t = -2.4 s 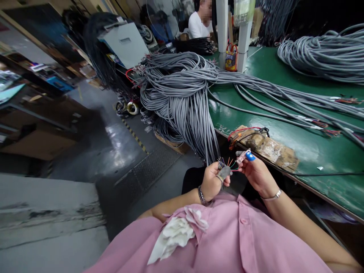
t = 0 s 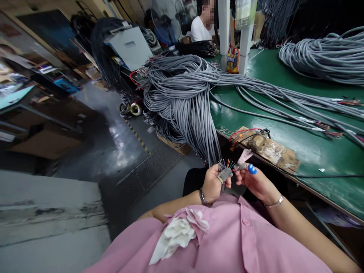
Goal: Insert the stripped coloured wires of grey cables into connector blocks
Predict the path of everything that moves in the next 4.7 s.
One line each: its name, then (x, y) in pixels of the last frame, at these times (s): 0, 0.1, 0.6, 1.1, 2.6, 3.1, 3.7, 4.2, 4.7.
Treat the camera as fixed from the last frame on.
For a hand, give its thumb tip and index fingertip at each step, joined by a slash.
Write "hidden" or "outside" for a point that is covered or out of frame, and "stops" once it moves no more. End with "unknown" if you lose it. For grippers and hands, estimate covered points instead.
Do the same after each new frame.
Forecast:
grey cable bunch with stripped coloured wires: (224, 167) (224, 167) (225, 169) (227, 165) (227, 168) (225, 168) (229, 162) (227, 167) (230, 175)
left hand: (230, 170)/(227, 175) (231, 171)/(228, 177) (232, 173)/(232, 182) (236, 169)/(234, 176) (233, 173)/(235, 180) (229, 172)/(229, 175) (236, 166)/(235, 170) (233, 170)/(231, 176) (239, 183)/(235, 186)
right hand: (248, 165)/(239, 169) (240, 172)/(238, 173) (237, 173)/(237, 175) (252, 154)/(241, 160) (238, 172)/(239, 175) (246, 163)/(242, 168) (254, 150)/(239, 155) (255, 161)/(239, 165) (241, 173)/(239, 176)

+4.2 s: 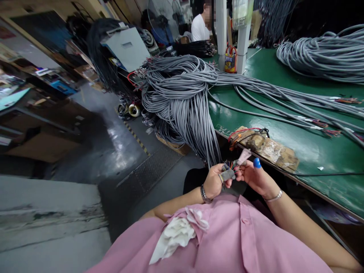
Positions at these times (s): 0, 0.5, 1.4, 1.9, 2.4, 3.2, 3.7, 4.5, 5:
grey cable bunch with stripped coloured wires: (227, 167) (230, 175) (227, 163) (220, 180) (219, 175) hidden hidden hidden hidden
grey cable bunch with stripped coloured wires: (271, 114) (271, 114) (271, 114) (271, 114) (271, 114) (265, 110) (261, 120) (252, 62) (184, 118)
left hand: (233, 170)/(231, 176) (239, 183)/(235, 186) (235, 167)/(233, 173) (226, 190)/(226, 185) (243, 124)/(245, 121) (250, 94)/(254, 88) (259, 122)/(256, 114) (247, 74)/(245, 77) (179, 115)/(189, 119)
right hand: (254, 161)/(238, 165) (240, 173)/(239, 176) (253, 152)/(241, 157) (263, 185)/(256, 185) (326, 131)/(317, 134) (309, 136)/(305, 139) (313, 134)/(307, 135) (311, 133)/(307, 133) unknown

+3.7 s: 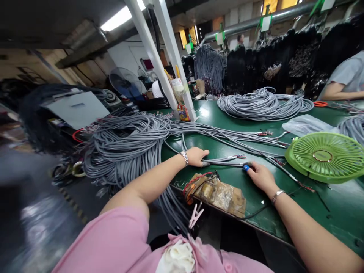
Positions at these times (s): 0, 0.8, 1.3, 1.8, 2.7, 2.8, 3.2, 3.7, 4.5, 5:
grey cable bunch with stripped coloured wires: (210, 162) (178, 130) (83, 219) (49, 215) (95, 190) (101, 189) (85, 204) (109, 214) outside (149, 243)
left hand: (209, 165)/(207, 157) (178, 137)/(178, 138) (88, 207)/(111, 201) (59, 194)/(83, 192) (22, 210)/(58, 203) (30, 207)/(63, 203) (29, 215)/(66, 212) (69, 223)/(103, 229) outside (158, 253)/(159, 263)

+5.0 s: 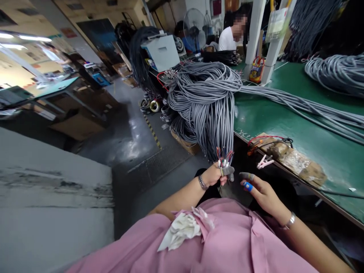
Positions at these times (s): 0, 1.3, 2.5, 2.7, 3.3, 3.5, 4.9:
grey cable bunch with stripped coloured wires: (224, 162) (235, 169) (236, 171) (234, 167) (236, 168) (238, 171) (233, 165)
left hand: (233, 170)/(229, 177) (241, 193)/(246, 188) (246, 181)/(239, 188) (246, 177)/(240, 182) (248, 179)/(242, 184) (250, 187)/(244, 185) (246, 173)/(240, 179)
right hand: (247, 185)/(241, 176) (239, 178)/(245, 181) (256, 176)/(257, 178) (254, 177)/(253, 177) (253, 174)/(252, 176) (247, 174)/(250, 176) (252, 176)/(247, 171)

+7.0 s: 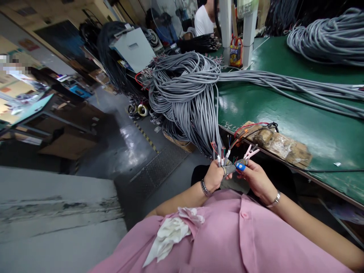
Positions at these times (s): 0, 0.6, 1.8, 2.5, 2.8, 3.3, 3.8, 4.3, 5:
grey cable bunch with stripped coloured wires: (222, 161) (220, 156) (228, 154) (228, 158) (224, 160) (227, 163) (225, 162) (224, 157) (227, 157)
right hand: (238, 166)/(239, 167) (259, 159)/(249, 164) (258, 148)/(249, 152) (258, 148)/(250, 152) (264, 152)/(246, 156) (241, 168)/(242, 170) (240, 167)/(241, 170) (264, 151)/(249, 155) (266, 147)/(249, 152)

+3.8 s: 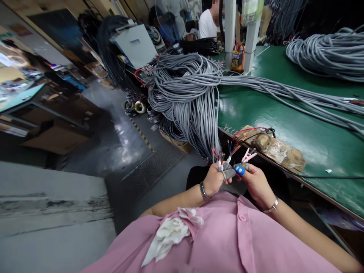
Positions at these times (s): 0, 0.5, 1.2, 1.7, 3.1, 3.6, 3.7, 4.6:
grey cable bunch with stripped coloured wires: (223, 164) (222, 159) (225, 159) (226, 155) (230, 171) (227, 166) (228, 167) (217, 162)
left hand: (236, 170)/(230, 175) (237, 166)/(230, 172) (238, 168)/(232, 173) (236, 169)/(233, 169) (243, 182)/(235, 187) (239, 174)/(236, 182) (240, 176)/(237, 183) (232, 166)/(229, 174)
right hand: (237, 169)/(238, 172) (262, 154)/(247, 158) (263, 151)/(246, 156) (255, 154)/(250, 159) (242, 173)/(241, 174) (245, 174)/(241, 172) (244, 174)/(243, 174) (246, 168)/(244, 171)

